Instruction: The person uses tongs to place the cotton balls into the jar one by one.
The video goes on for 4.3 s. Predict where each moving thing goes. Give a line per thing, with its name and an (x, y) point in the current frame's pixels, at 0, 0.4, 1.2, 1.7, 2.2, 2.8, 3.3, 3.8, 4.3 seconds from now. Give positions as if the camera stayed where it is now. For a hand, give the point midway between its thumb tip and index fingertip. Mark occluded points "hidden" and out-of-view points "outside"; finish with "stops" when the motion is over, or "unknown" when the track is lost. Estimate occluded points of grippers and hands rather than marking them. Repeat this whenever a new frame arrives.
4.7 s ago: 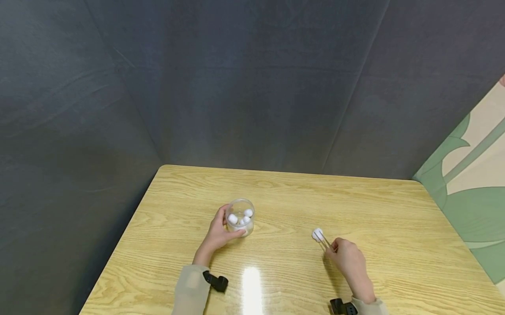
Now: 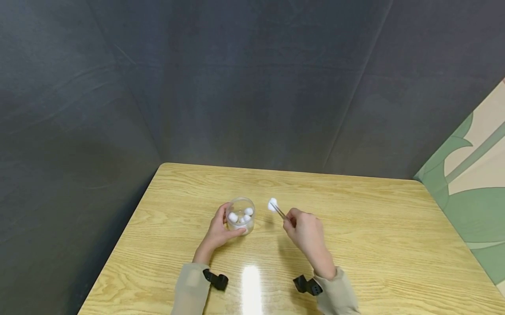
white cotton ball: (272, 205) (261, 205) (246, 206) (240, 212) stops
metal tweezers: (282, 214) (270, 213) (256, 214) (261, 213) (275, 212) (288, 212) (300, 214) (310, 218) (317, 226)
right hand: (293, 222) (283, 222) (267, 220) (271, 220) (285, 220) (298, 219) (310, 224) (320, 231) (327, 238)

